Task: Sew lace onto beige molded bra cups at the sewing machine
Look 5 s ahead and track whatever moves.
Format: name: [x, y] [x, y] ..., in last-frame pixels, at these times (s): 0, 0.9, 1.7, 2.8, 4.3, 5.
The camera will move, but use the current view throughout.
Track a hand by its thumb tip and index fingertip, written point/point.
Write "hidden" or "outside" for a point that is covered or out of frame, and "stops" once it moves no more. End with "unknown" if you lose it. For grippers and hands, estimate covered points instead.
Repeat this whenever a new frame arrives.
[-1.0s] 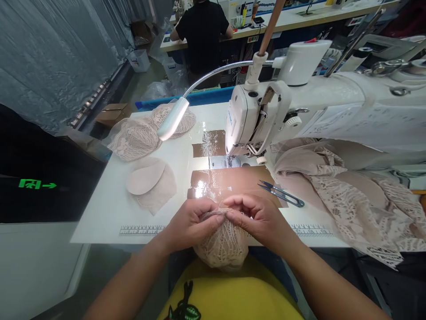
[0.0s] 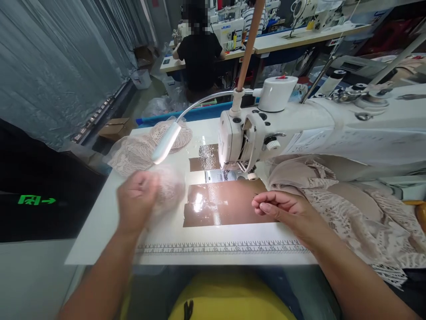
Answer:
beige bra cup with lace: [211, 224] [205, 189] [205, 183] [217, 219] [207, 200] [205, 198]
right hand: [259, 204]/[252, 202] [237, 193]/[226, 191] [242, 191]/[227, 184] [240, 194]/[228, 191] [246, 191]/[234, 192] [245, 217]/[229, 213]

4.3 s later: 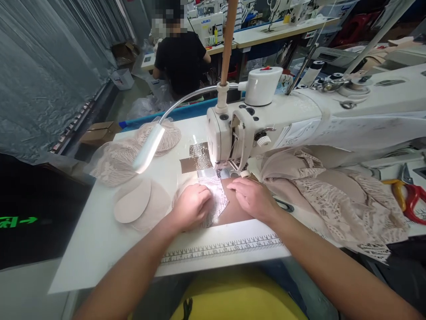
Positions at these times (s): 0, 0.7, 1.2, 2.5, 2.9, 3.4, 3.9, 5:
beige bra cup with lace: [202, 203] [200, 200] [200, 200] [199, 198] [197, 186] [195, 177] [192, 175] [203, 200]
left hand: [212, 199]/[211, 204] [218, 211]/[224, 207] [222, 212]/[225, 207] [210, 199]/[220, 187] [208, 188]/[218, 176] [209, 189]/[220, 182] [206, 182]/[217, 175] [209, 197]/[220, 184]
right hand: [240, 189]/[228, 191] [241, 215]/[225, 212] [243, 209]/[227, 206] [240, 204]/[229, 204] [235, 194]/[227, 196] [232, 189]/[221, 185] [232, 187]/[220, 182] [233, 187]/[222, 186]

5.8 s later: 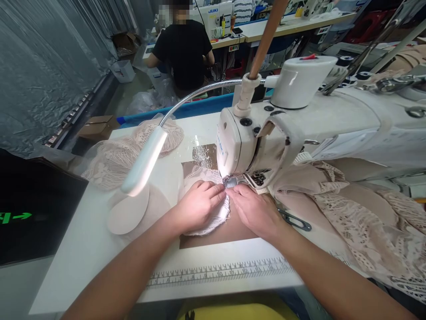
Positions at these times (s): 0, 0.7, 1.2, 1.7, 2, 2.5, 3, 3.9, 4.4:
beige bra cup with lace: [205, 203] [203, 192] [201, 190] [200, 189] [199, 190] [199, 188] [200, 188] [197, 187] [197, 188]
left hand: [216, 205]/[228, 193] [217, 201]/[224, 194] [218, 200]/[225, 194] [220, 200]/[226, 191] [220, 205]/[222, 199] [217, 203]/[217, 201] [215, 204]/[227, 194] [218, 206]/[224, 195] [219, 211]/[225, 203]
right hand: [238, 197]/[227, 192] [240, 198]/[227, 194] [239, 200]/[225, 193] [239, 199]/[225, 192] [240, 198]/[227, 193] [237, 203]/[223, 202] [242, 205]/[227, 203] [240, 198]/[226, 190] [240, 202]/[227, 202]

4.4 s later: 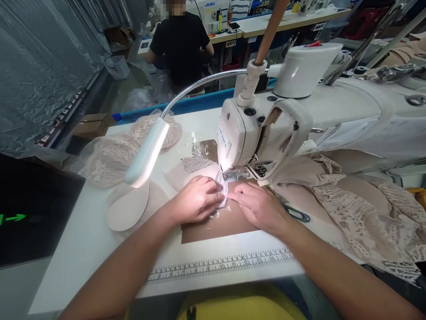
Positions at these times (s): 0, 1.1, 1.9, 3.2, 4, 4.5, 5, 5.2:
beige bra cup with lace: [198, 182] [196, 181] [185, 173] [182, 164] stops
beige bra cup with lace: [133, 209] [133, 209] [133, 209] [203, 289] [224, 227] [221, 224] [217, 218] [217, 214]
left hand: [220, 205]/[226, 197] [222, 196]/[227, 190] [211, 180]/[215, 172] [193, 250]/[199, 224] [216, 185]/[216, 189] [223, 203]/[225, 194] [223, 200]/[225, 183] [222, 198]/[225, 181]
right hand: [240, 196]/[227, 196] [241, 194]/[228, 189] [240, 192]/[226, 187] [241, 192]/[231, 191] [235, 199]/[232, 200] [235, 197]/[227, 191] [235, 195]/[228, 186] [235, 192]/[228, 186]

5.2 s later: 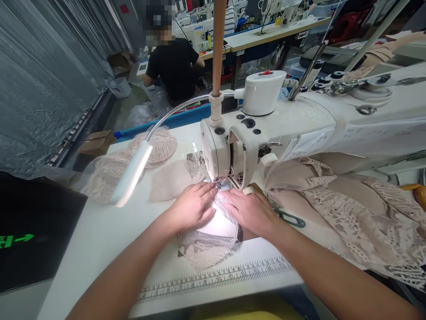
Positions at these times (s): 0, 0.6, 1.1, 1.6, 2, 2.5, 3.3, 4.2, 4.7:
beige bra cup with lace: [210, 224] [201, 216] [200, 217] [198, 213] [198, 213] [199, 211] [199, 207] [197, 199] [196, 200]
left hand: [215, 208]/[218, 190] [211, 204]/[218, 199] [212, 205]/[217, 199] [212, 203]/[219, 197] [216, 209]/[223, 201] [213, 207]/[222, 195] [213, 203]/[221, 194] [213, 212]/[218, 201] [206, 205]/[199, 213]
right hand: [229, 201]/[222, 195] [237, 199]/[224, 198] [233, 201]/[224, 202] [235, 198]/[225, 194] [232, 200]/[221, 198] [232, 198]/[223, 197] [231, 199]/[222, 199] [231, 202]/[221, 201] [232, 209]/[219, 211]

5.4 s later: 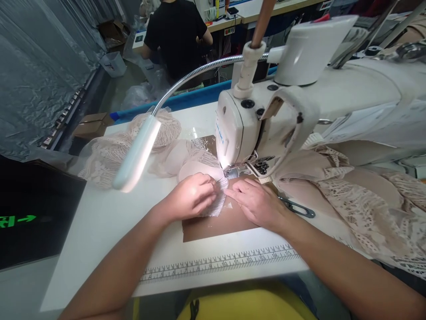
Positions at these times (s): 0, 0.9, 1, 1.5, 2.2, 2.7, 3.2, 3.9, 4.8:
beige bra cup with lace: [202, 187] [203, 187] [202, 186] [203, 185] [203, 183] [204, 183] [202, 178] [198, 173] [200, 190]
left hand: [215, 196]/[219, 195] [222, 199]/[227, 185] [222, 199]/[227, 183] [219, 200]/[226, 192] [221, 207]/[230, 201] [220, 193]/[227, 183] [218, 192]/[227, 183] [215, 185]/[224, 175] [221, 198]/[228, 188]
right hand: [240, 196]/[225, 194] [241, 192]/[229, 191] [240, 191]/[228, 187] [243, 199]/[228, 198] [244, 199]/[230, 200] [242, 202]/[232, 204] [243, 193]/[230, 191] [242, 188]/[228, 183] [240, 192]/[229, 189]

